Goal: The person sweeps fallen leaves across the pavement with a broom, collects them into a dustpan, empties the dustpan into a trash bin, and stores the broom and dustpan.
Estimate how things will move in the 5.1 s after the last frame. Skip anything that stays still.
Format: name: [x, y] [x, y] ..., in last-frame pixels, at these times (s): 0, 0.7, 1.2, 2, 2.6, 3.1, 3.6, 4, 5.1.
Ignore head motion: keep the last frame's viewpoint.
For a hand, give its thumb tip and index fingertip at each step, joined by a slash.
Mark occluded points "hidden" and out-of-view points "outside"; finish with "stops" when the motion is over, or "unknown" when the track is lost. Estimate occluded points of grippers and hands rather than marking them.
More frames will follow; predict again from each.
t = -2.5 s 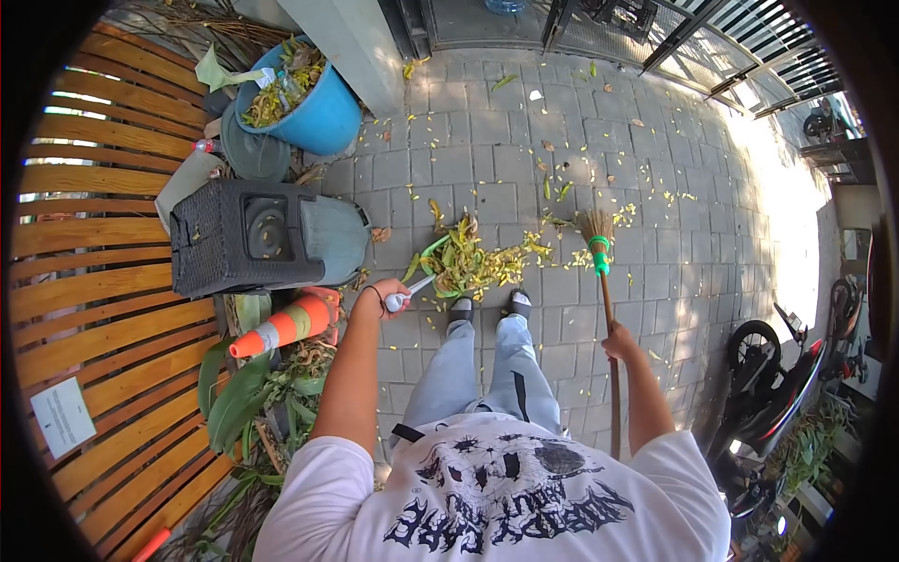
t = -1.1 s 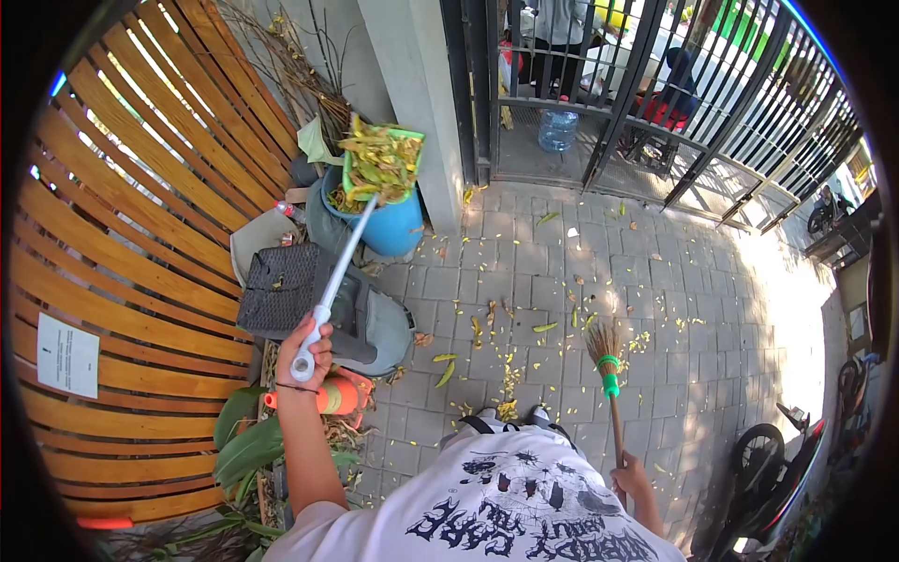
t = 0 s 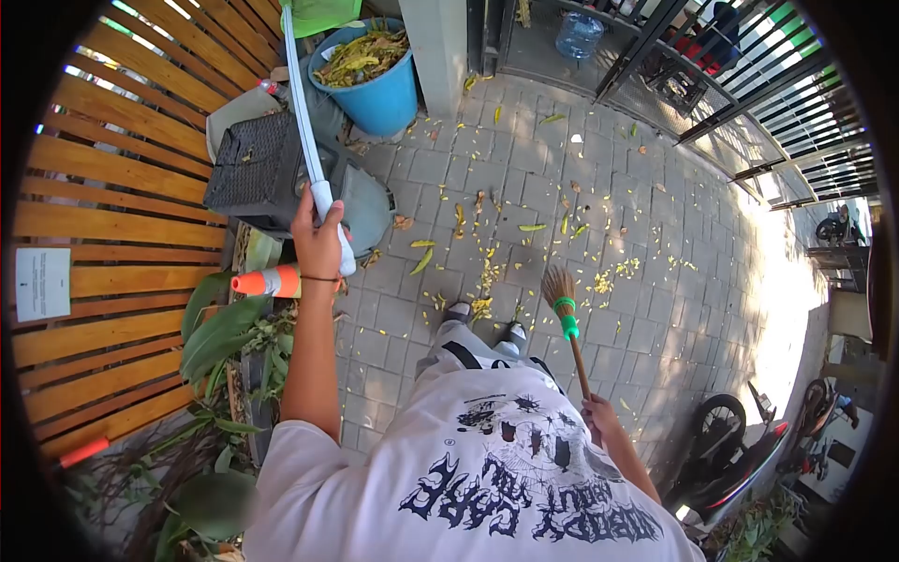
straw broom with green collar: [567, 318] [499, 312] [533, 322] [551, 262] [533, 223] [547, 158] [628, 187] [526, 69] [617, 136]
green long-handled dustpan: [317, 14] [463, 147] [479, 150] [510, 138] [480, 120] [482, 156] [500, 157] [487, 126] [549, 129]
left hand: [340, 204]/[322, 181] [434, 430]/[406, 395] [453, 429]/[429, 392] [413, 337]/[411, 314] [391, 236]/[395, 228] [419, 216]/[419, 220] [451, 196]/[451, 202] [431, 161]/[436, 168] [484, 138]/[485, 146]
right hand: [585, 405]/[585, 402] [555, 350]/[550, 345] [587, 347]/[593, 349] [580, 333]/[575, 327] [533, 286]/[531, 282] [562, 231]/[560, 221] [646, 248]/[641, 242] [547, 116]/[541, 114] [630, 181]/[631, 180]

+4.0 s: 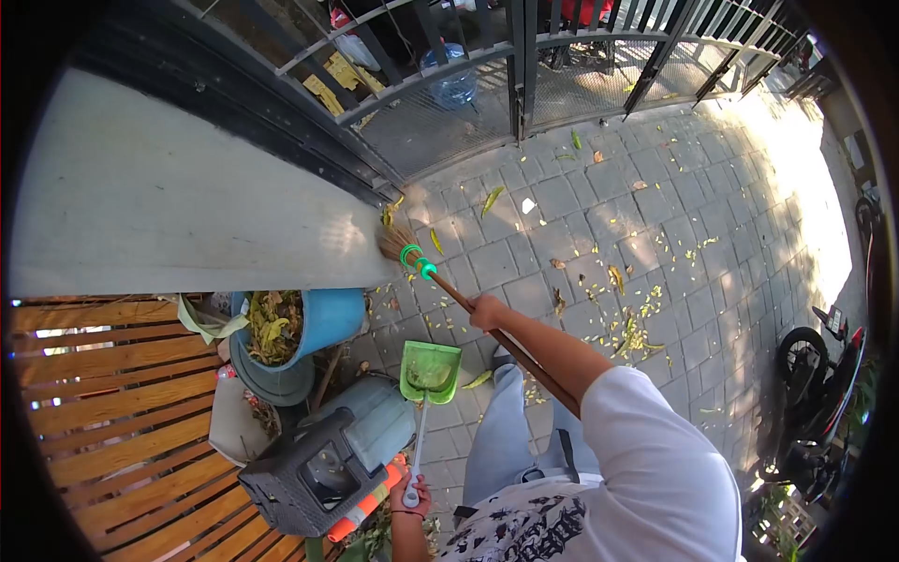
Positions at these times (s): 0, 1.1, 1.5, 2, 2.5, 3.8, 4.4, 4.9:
straw broom with green collar: [420, 264] [573, 248] [674, 333] [679, 363] [634, 435] [574, 503] [546, 491] [540, 447]
green long-handled dustpan: [430, 372] [494, 329] [527, 334] [553, 374] [506, 456] [496, 489] [484, 490] [467, 497]
left hand: [406, 473]/[415, 475] [433, 435]/[441, 441] [463, 430]/[470, 433] [479, 478]/[486, 479] [450, 519]/[454, 521] [458, 493]/[458, 497] [453, 494]/[452, 497] [436, 513]/[439, 514]
right hand: [481, 321]/[474, 310] [615, 303]/[615, 293] [711, 433]/[706, 427] [696, 455]/[695, 455] [633, 497]/[633, 499] outside/[590, 561] [585, 547]/[584, 545] [574, 499]/[575, 500]

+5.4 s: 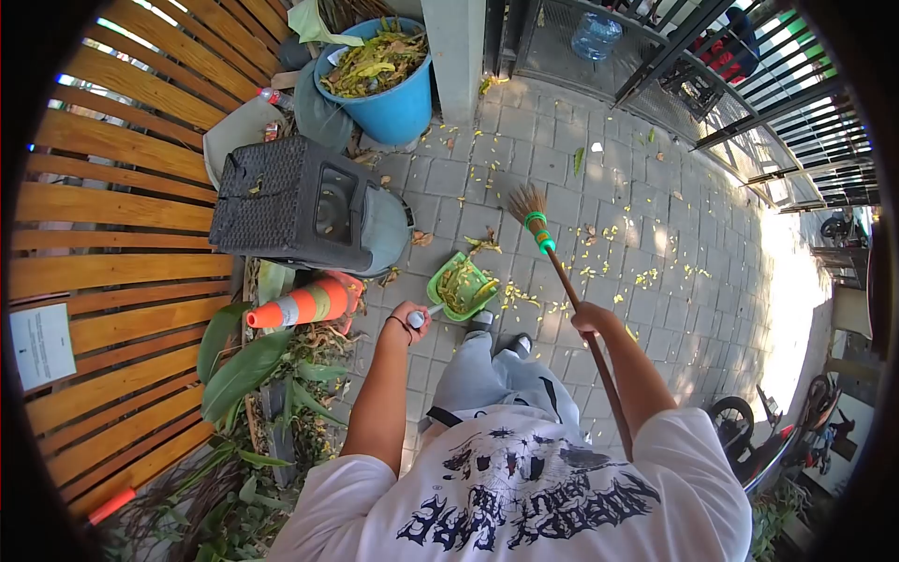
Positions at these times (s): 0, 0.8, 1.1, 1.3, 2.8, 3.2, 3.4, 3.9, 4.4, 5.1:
straw broom with green collar: [541, 233] [562, 333] [547, 351] [560, 359] [685, 260] [655, 271] [684, 229] [621, 148] [625, 155] [633, 219]
green long-handled dustpan: [461, 288] [460, 292] [467, 311] [461, 320] [586, 259] [595, 242] [597, 223] [570, 145] [538, 136] outside
left hand: [423, 306]/[425, 310] [416, 291]/[412, 295] [413, 304]/[409, 309] [404, 312]/[401, 316] [533, 256]/[530, 264] [560, 226]/[555, 236] [555, 212]/[552, 222] [535, 146]/[535, 156] [502, 158]/[502, 165] [384, 168]/[376, 145]
right hand: [580, 323]/[581, 329] [559, 417]/[560, 416] [542, 447]/[543, 446] [537, 446]/[537, 446] [666, 319]/[661, 324] [679, 365]/[677, 368] [694, 314]/[691, 319] [630, 209]/[632, 216] [681, 251]/[681, 252] [671, 286]/[674, 291]

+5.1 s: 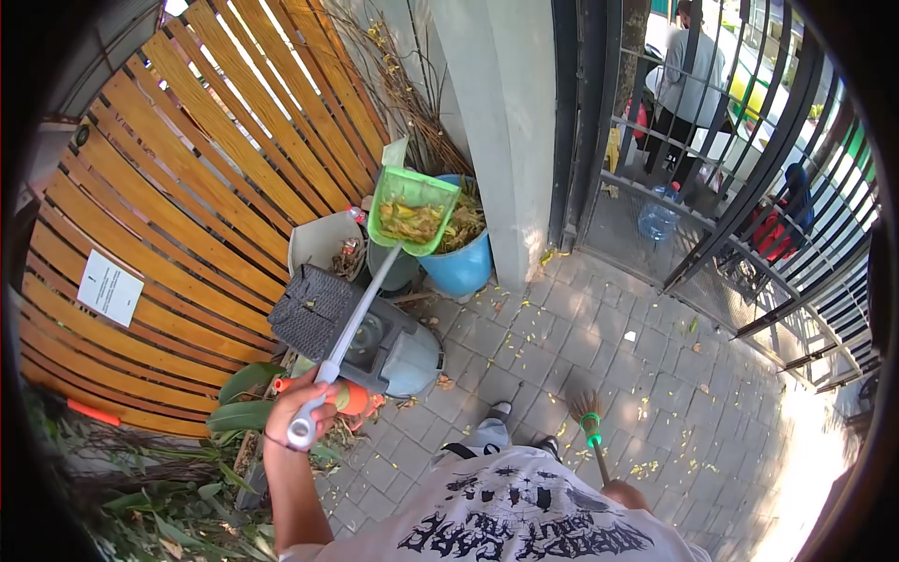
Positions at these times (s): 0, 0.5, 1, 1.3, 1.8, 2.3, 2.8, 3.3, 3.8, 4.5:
straw broom with green collar: [591, 430] [590, 439] [609, 474] [627, 512] outside outside outside hidden hidden hidden
green long-handled dustpan: [412, 212] [418, 176] [427, 180] [536, 332] [710, 494] [780, 516] [796, 509] [814, 489] hidden hidden
left hand: [319, 387]/[333, 364] [399, 325]/[392, 292] [432, 376]/[428, 363] [534, 397]/[540, 397] [717, 465]/[714, 471] [775, 493]/[772, 497] [810, 483]/[806, 488] [814, 492]/[809, 497] unknown
right hand: [604, 496]/[606, 501] [586, 507]/[589, 509] [555, 529]/[554, 535] [568, 553]/[563, 557] outside outside outside unknown

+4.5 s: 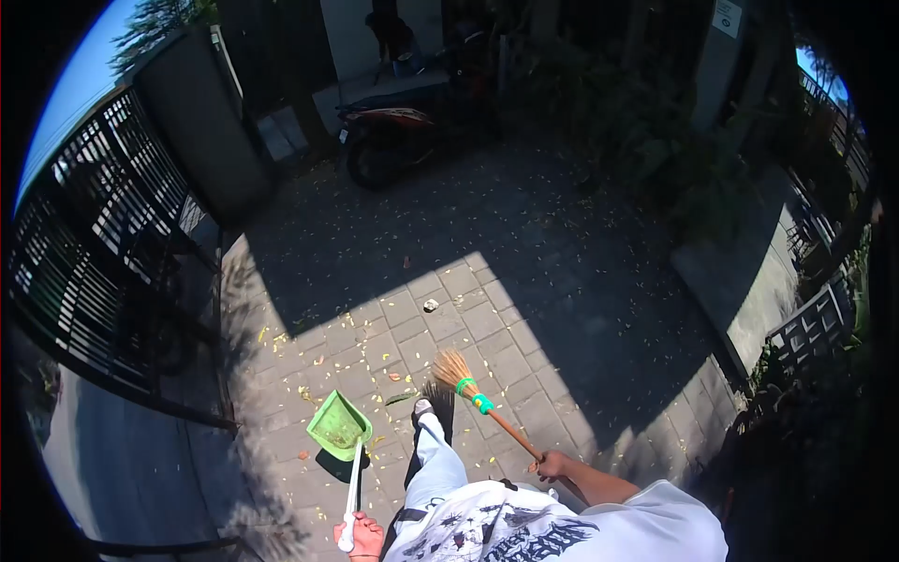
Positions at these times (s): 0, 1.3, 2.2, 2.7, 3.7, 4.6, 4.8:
straw broom with green collar: [476, 398] [332, 163] [310, 113] [319, 111] [343, 107] [328, 103] [321, 106]
green long-handled dustpan: [340, 427] [312, 280] [286, 175] [314, 122] [369, 93] stops
left hand: [345, 515]/[357, 511] [267, 197]/[275, 195] [275, 115]/[278, 118] [275, 64]/[282, 68] [348, 37]/[349, 39] [254, 86]/[248, 87] [233, 81]/[226, 85]
right hand: [540, 472]/[538, 470] [384, 168]/[378, 174] [326, 123]/[325, 126] [319, 120]/[320, 122] [333, 113]/[336, 116] [331, 104]/[334, 108] [334, 100]/[337, 102]

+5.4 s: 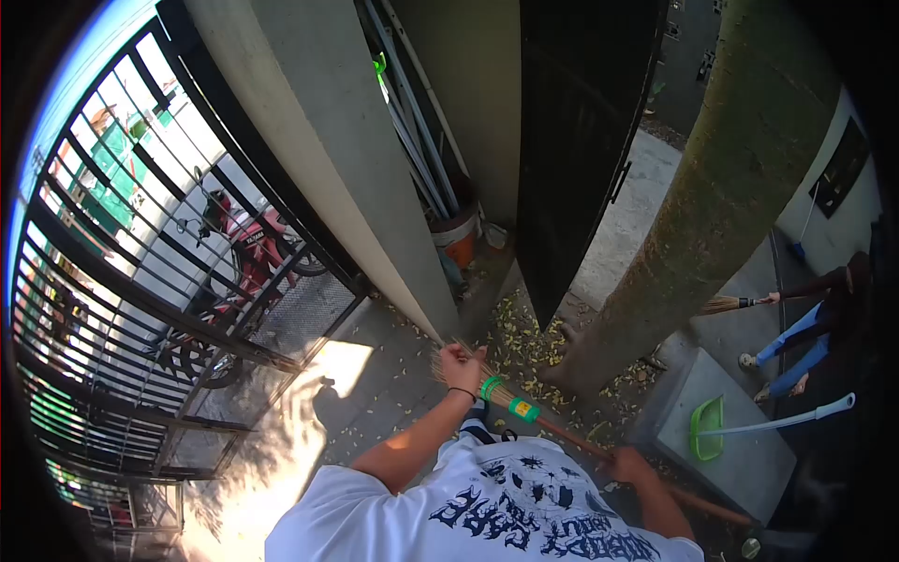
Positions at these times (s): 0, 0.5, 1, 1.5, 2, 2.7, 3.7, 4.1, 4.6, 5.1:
straw broom with green collar: [514, 403] [424, 413] [476, 279] [488, 106] [455, 84] [492, 79] hidden hidden hidden hidden
black metal cabinet door: [583, 140] [603, 155] [603, 155] [603, 155] [603, 155] [603, 73] [505, 102] [449, 92] [422, 96] [416, 120]
left hand: [482, 349]/[461, 349] [384, 401]/[404, 392] [481, 272]/[465, 254] [503, 100]/[494, 98] [464, 88]/[454, 92] [631, 235]/[640, 229] [559, 320]/[572, 281] [491, 248]/[499, 210] [495, 235]/[490, 209] [485, 314]/[484, 314]
right hand: [605, 467]/[609, 461] [571, 442]/[570, 432] [590, 435]/[592, 417] [602, 419]/[606, 408] [596, 422]/[602, 415] [607, 420]/[613, 414] [613, 485]/[616, 482] [619, 457]/[623, 454] [597, 437]/[601, 431] [761, 270]/[761, 272]

